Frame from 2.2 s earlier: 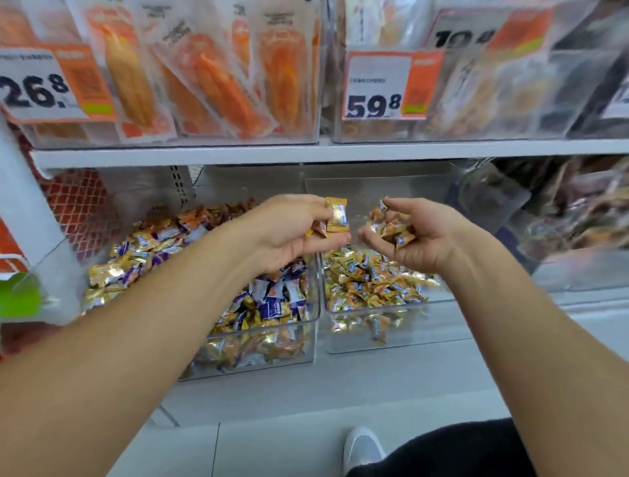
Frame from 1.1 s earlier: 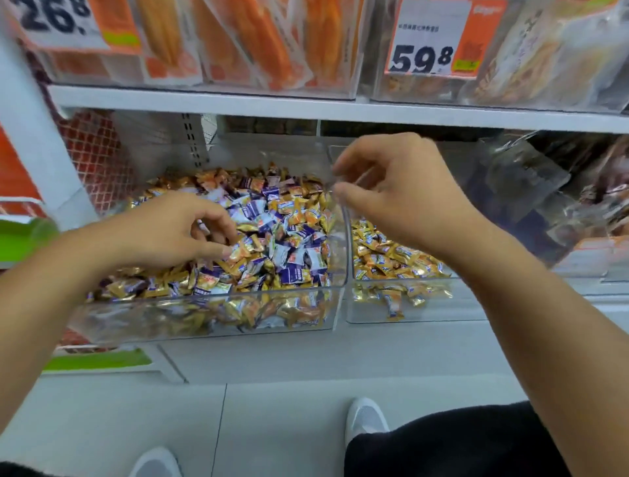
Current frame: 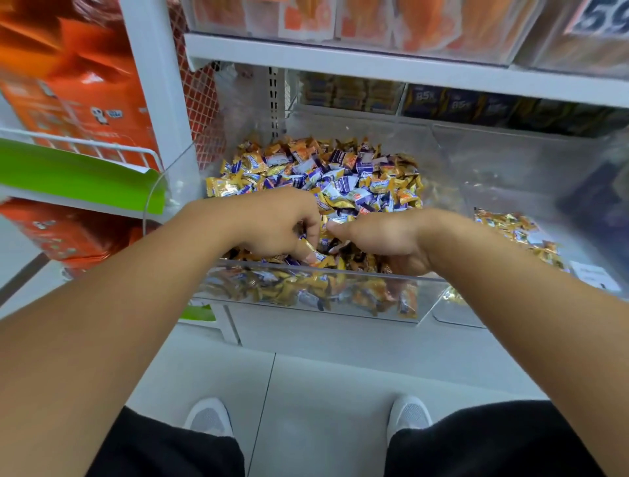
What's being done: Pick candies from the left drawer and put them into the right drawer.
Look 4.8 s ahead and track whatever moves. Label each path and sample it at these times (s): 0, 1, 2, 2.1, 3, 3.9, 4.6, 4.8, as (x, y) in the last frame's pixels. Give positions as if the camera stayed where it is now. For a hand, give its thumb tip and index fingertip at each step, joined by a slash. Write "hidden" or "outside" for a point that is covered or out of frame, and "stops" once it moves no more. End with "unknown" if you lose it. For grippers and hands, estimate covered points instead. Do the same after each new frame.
handful of gold-wrapped candies: hidden (290, 196) (299, 201) (301, 203) (308, 202) (306, 218) (282, 190) (287, 200)
handful of gold-wrapped candies: hidden hidden hidden (348, 187) hidden (360, 163) (365, 181) (367, 186)
left hand: (318, 262)/(315, 254) (320, 230)/(307, 206) (320, 229)/(303, 216) (317, 223)/(295, 218) (328, 220)/(320, 202) (327, 250)/(318, 232) (300, 208)/(313, 211) (313, 216)/(306, 220)
right hand: (324, 224)/(335, 243) (371, 200)/(353, 194) (321, 219)/(341, 212) (335, 199)/(341, 195) (336, 253)/(364, 243) (369, 137)/(367, 157) (335, 196)/(366, 205) (325, 243)/(356, 234)

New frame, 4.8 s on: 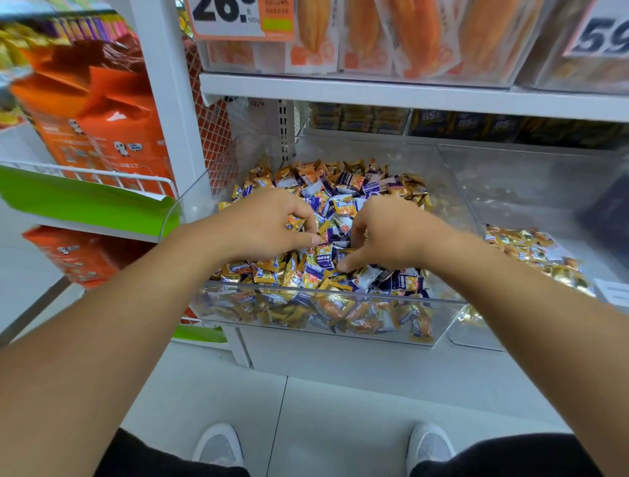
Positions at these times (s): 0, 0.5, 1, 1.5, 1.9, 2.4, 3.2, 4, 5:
handful of gold-wrapped candies: (296, 223) (281, 237) (293, 247) (289, 252) (275, 223) (316, 193) (526, 200) hidden hidden
handful of gold-wrapped candies: (374, 207) (378, 218) (369, 230) (384, 241) (399, 215) (424, 168) (606, 216) hidden hidden
left hand: (322, 238)/(315, 242) (292, 281)/(297, 255) (299, 285)/(316, 258) (308, 281)/(310, 274) (306, 250)/(289, 247) (334, 184)/(333, 178) (541, 213)/(549, 213) (290, 261)/(292, 251) (294, 237)/(284, 242)
right hand: (334, 264)/(365, 254) (368, 208)/(375, 210) (359, 253)/(390, 249) (369, 231)/(376, 246) (340, 226)/(376, 234) (399, 154)/(401, 162) (625, 196)/(585, 208) (341, 266)/(324, 267) (351, 214)/(327, 215)

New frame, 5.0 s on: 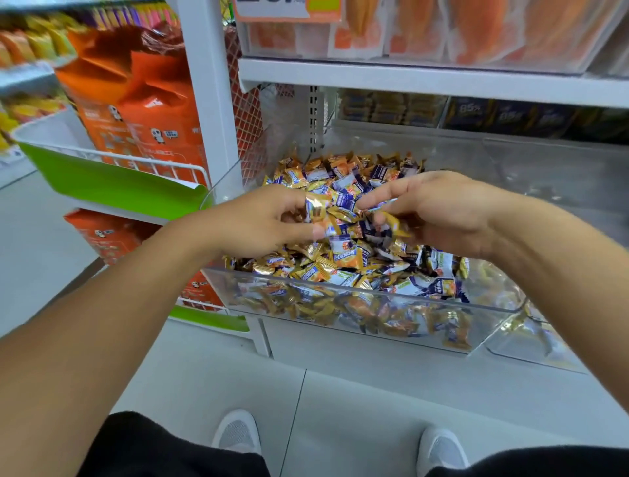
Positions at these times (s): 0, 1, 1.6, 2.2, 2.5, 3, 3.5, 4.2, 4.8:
handful of gold-wrapped candies: (314, 208) (288, 232) (263, 231) (259, 233) (269, 214) (269, 235) (269, 244) (263, 207) (286, 242)
handful of gold-wrapped candies: (395, 224) (388, 237) (325, 231) (373, 204) (375, 212) (343, 258) (359, 215) (364, 210) (368, 205)
left hand: (326, 231)/(315, 235) (304, 249)/(317, 248) (282, 245)/(285, 245) (280, 260)/(276, 252) (302, 238)/(289, 235) (288, 277)/(299, 247) (281, 262)/(288, 260) (294, 222)/(282, 227) (309, 274)/(313, 249)
right hand: (386, 209)/(361, 209) (355, 226)/(356, 243) (307, 210)/(329, 225) (343, 185)/(357, 191) (332, 192)/(353, 210) (339, 277)/(349, 266) (334, 205)/(318, 207) (304, 238)/(320, 235) (339, 184)/(352, 203)

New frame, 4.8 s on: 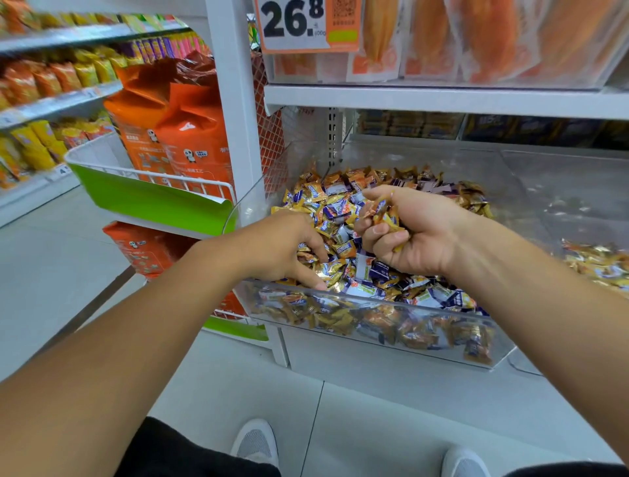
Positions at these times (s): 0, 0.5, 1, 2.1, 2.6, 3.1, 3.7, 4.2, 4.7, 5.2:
handful of gold-wrapped candies: (307, 254) (299, 216) (366, 188) hidden hidden hidden hidden hidden hidden hidden
handful of gold-wrapped candies: (386, 218) (434, 210) (499, 198) hidden hidden hidden hidden hidden hidden hidden
handful of gold-wrapped candies: hidden hidden hidden hidden hidden hidden (303, 236) (314, 222) (294, 212) (295, 240)
left hand: (328, 285)/(332, 260) (310, 203)/(314, 207) (397, 184)/(395, 181) (571, 229)/(570, 221) (320, 265)/(325, 237) (312, 250)/(318, 246) (315, 250)/(312, 245) (326, 230)/(325, 224) (306, 226)/(309, 215) (323, 267)/(313, 262)
right hand: (358, 199)/(370, 217) (346, 248)/(356, 245) (484, 200)/(490, 204) (580, 315)/(546, 304) (389, 281)/(375, 257) (388, 251)/(394, 246) (337, 253)/(344, 258) (370, 209)/(364, 212) (318, 283)/(336, 279) (323, 266)/(339, 260)

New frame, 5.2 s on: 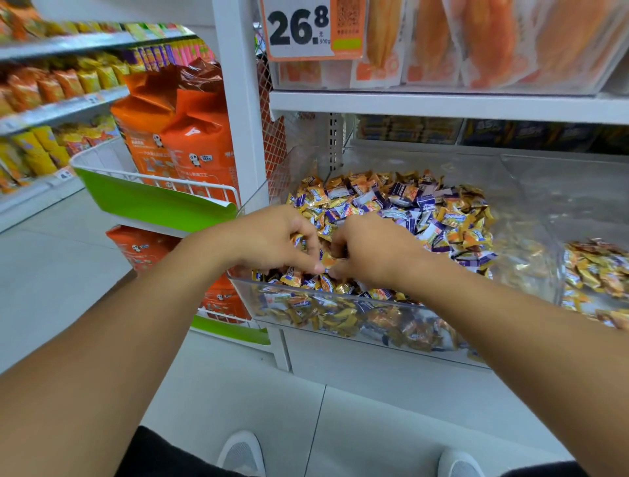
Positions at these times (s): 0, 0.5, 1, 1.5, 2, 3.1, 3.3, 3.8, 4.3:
handful of gold-wrapped candies: (300, 242) (322, 265) (329, 234) (337, 248) hidden (339, 229) (321, 227) (302, 232) (320, 216)
handful of gold-wrapped candies: hidden hidden hidden hidden (444, 213) hidden hidden (401, 209) (406, 213)
left hand: (327, 269)/(317, 264) (335, 292)/(342, 286) (334, 223)/(332, 229) (339, 240)/(337, 231) (379, 203)/(362, 227) (361, 239)/(343, 245) (340, 240)/(348, 232) (329, 208)/(337, 218) (323, 179)/(348, 197)
right hand: (326, 268)/(343, 262) (398, 202)/(408, 221) (388, 264)/(404, 262) (385, 225)/(409, 238) (414, 190)/(405, 193) (370, 238)/(373, 249) (381, 253)/(377, 257) (404, 173)/(359, 191) (419, 152)/(368, 195)

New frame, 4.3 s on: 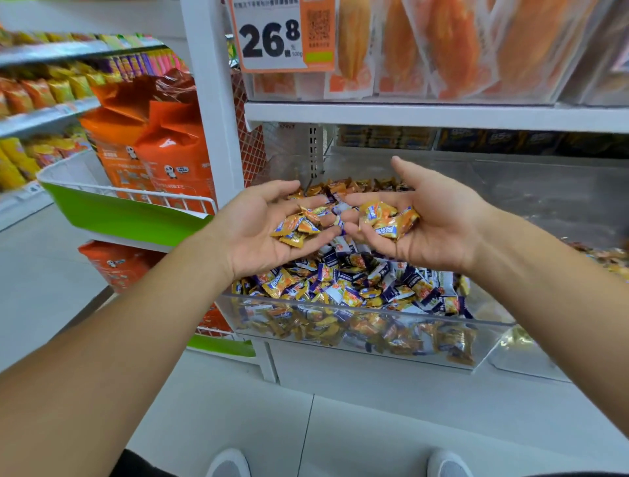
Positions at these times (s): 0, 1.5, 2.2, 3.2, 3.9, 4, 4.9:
handful of gold-wrapped candies: hidden hidden hidden (363, 230) (352, 247) (352, 252) (343, 211)
left hand: (304, 188)/(330, 205) (270, 222)/(290, 207) (293, 270)/(282, 228) (327, 231)/(320, 228) (312, 232)/(308, 243) (303, 224)/(310, 236) (293, 217)/(294, 237)
right hand: (397, 160)/(349, 203) (302, 268)/(283, 227) (314, 215)/(301, 188) (355, 228)/(338, 221) (343, 271)/(360, 254) (341, 271)/(356, 256) (332, 217)/(346, 228)

